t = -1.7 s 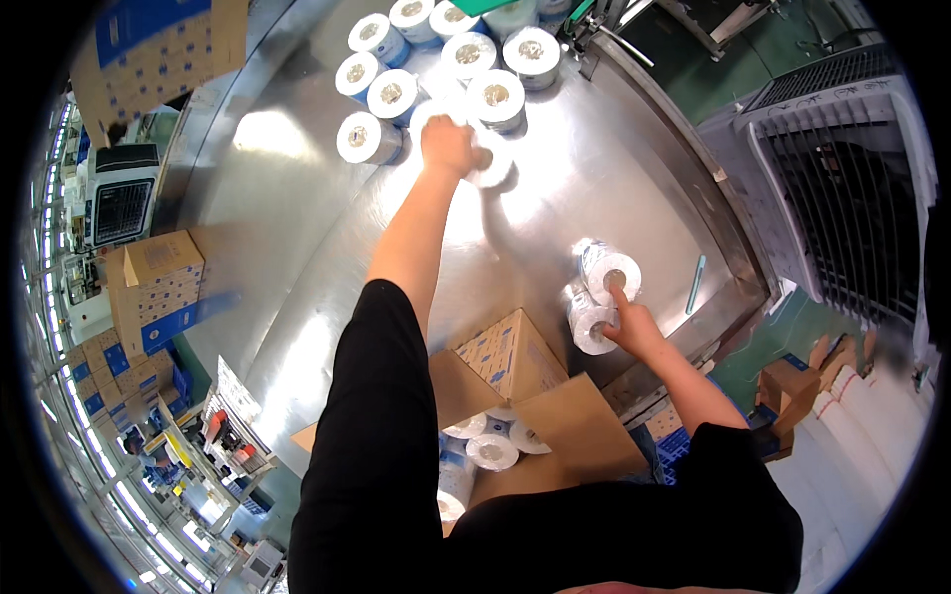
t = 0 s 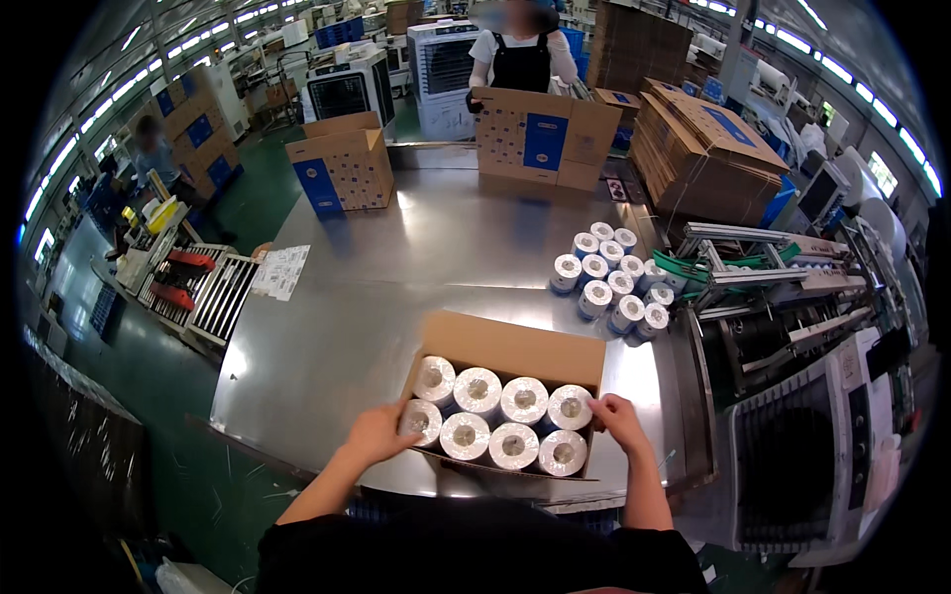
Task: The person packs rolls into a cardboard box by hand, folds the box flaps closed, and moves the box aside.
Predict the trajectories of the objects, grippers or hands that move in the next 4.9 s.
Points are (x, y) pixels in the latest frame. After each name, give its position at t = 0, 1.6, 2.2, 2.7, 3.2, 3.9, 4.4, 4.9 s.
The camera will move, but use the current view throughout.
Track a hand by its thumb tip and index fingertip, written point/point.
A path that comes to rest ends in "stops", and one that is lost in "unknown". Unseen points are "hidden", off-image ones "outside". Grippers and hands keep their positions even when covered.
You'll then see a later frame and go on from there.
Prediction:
cardboard box with blue print: (501, 408) (340, 237) hidden hidden (288, 199) stops
cardboard box with blue print: hidden hidden outside outside outside (507, 311) (445, 389) (447, 398)
left hand: (421, 433)/(400, 411) (416, 287)/(406, 259) (569, 534)/(582, 544) (545, 579)/(568, 578) (624, 533)/(604, 521) (381, 365)/(340, 331) (383, 362)/(382, 329) (347, 353)/(350, 357)
right hand: (587, 410)/(588, 417) outside outside outside outside (605, 397)/(631, 399) (587, 386)/(608, 373) (619, 393)/(650, 407)

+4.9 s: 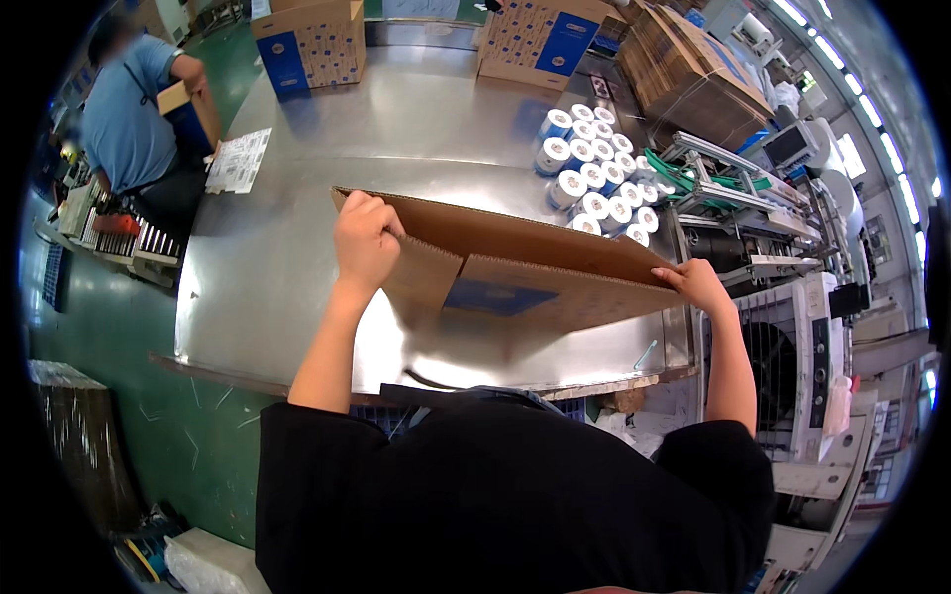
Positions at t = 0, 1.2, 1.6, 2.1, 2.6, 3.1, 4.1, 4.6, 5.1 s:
cardboard box with blue print: (505, 275) (511, 305) (483, 316) (422, 298) (590, 316) (545, 300) (525, 328) (528, 349) (551, 346)
left hand: (384, 230)/(391, 234) (491, 281)/(490, 243) (428, 307)/(427, 265) (290, 261)/(319, 263) (453, 320)/(441, 308) (446, 277)/(444, 269) (444, 304)/(433, 304) (569, 271)/(560, 250) (556, 256)/(531, 269)
right hand: (657, 273)/(679, 288) (594, 323)/(602, 286) (588, 303)/(580, 277) (566, 318)/(545, 301) (500, 317)/(509, 276) (640, 292)/(668, 273) (627, 343)/(623, 332) (633, 351)/(643, 327) (637, 275)/(635, 289)

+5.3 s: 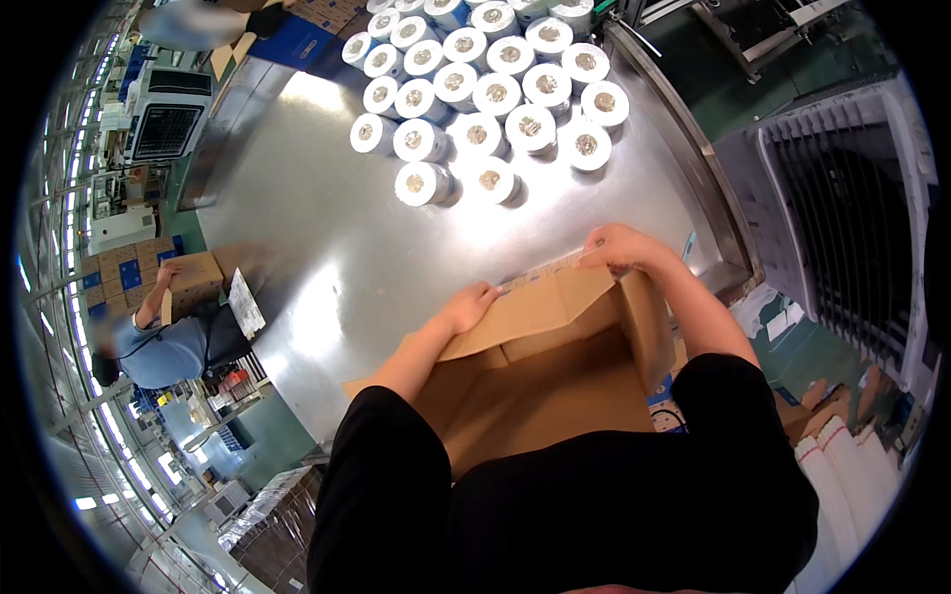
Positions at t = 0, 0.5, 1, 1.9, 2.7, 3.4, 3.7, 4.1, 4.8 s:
cardboard box with blue print: (528, 364) (503, 349) stops
pair of wrapped paper rolls: (484, 159) (485, 165) (362, 262) (424, 353) stops
pair of wrapped paper rolls: (594, 126) (595, 130) (683, 89) (455, 342) stops
pair of wrapped paper rolls: hidden hidden (422, 168) (422, 168) (381, 181) (521, 317) (507, 327) (492, 333) (492, 333)
pair of wrapped paper rolls: hidden hidden hidden (484, 149) (567, 122) (556, 341) (553, 310) (529, 319) (529, 319)
pair of wrapped paper rolls: hidden hidden hidden hidden hidden hidden hidden (453, 135) (470, 143)
pair of wrapped paper rolls: hidden hidden hidden hidden hidden (595, 104) (595, 104) (595, 104) (609, 135)
left hand: (491, 285)/(485, 287) (488, 184)/(498, 161) (362, 253)/(373, 236) (395, 225)/(397, 212) (336, 200)/(338, 175) (525, 323)/(525, 311) (514, 347)/(519, 320) (463, 172)/(463, 146) (463, 154)/(479, 134)
right hand: (576, 258)/(592, 253) (592, 150)/(608, 115) (692, 146)/(714, 96) (448, 305)/(441, 289) (565, 133)/(572, 99) (568, 363)/(551, 332) (566, 339)/(564, 333) (619, 129)/(634, 102) (608, 152)/(618, 119)

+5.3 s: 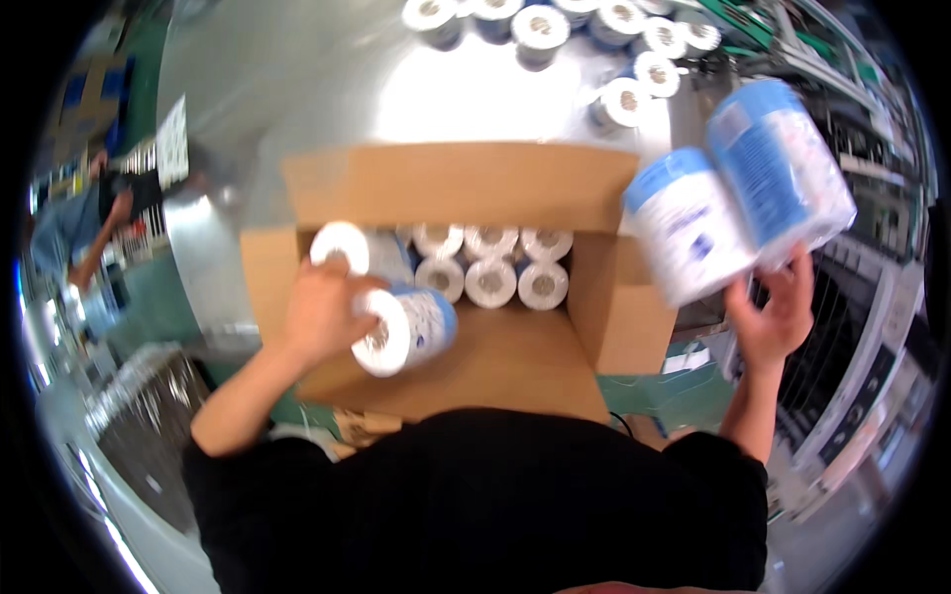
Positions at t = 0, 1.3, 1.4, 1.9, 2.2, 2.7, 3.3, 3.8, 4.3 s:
pair of wrapped paper rolls: (379, 297) (366, 277) (366, 277) (366, 277) (366, 277) (366, 277) (366, 277) (366, 277) hidden
pair of wrapped paper rolls: (739, 193) (425, 271) (425, 271) (425, 271) (425, 271) (425, 271) (425, 271) (425, 271) hidden
pair of wrapped paper rolls: hidden (503, 23) (506, 33) (508, 316) (477, 271) (475, 278) stops
pair of wrapped paper rolls: (639, 89) (622, 118) (621, 124) (714, 132) (638, 271) (536, 279) (545, 281) stops
pair of wrapped paper rolls: hidden hidden hidden hidden hidden (566, 32) (569, 29) (559, 81) (309, 304)
pair of wrapped paper rolls: hidden hidden hidden hidden hidden (680, 82) (675, 92) (654, 103) (705, 200)
left hand: (368, 318)/(376, 291) (523, 32)/(503, 15) (495, 24)/(479, 8) (460, 318)/(468, 289) (473, 288)/(476, 274) (476, 304)/(490, 279) (574, 44)/(602, 36) (563, 87)/(574, 72) (261, 206)/(283, 182)
right hand: (735, 273)/(787, 232) (607, 135)/(638, 109) (609, 141)/(634, 113) (721, 166)/(757, 131) (658, 357)/(652, 341) (540, 297)/(544, 265) (676, 115)/(691, 84) (643, 121)/(657, 95) (696, 224)/(724, 202)

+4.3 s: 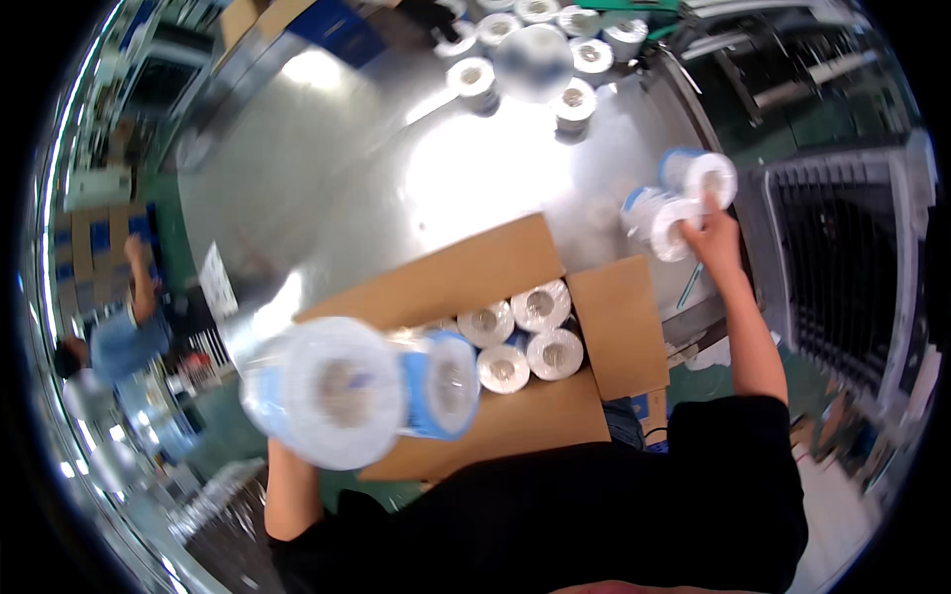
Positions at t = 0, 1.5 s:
pair of wrapped paper rolls: (357, 389) (379, 373)
pair of wrapped paper rolls: (681, 203) (431, 372)
pair of wrapped paper rolls: (581, 82) (594, 101)
left hand: (307, 326)/(320, 306) (373, 294)/(373, 269)
right hand: (685, 229)/(706, 194) (591, 119)/(603, 90)

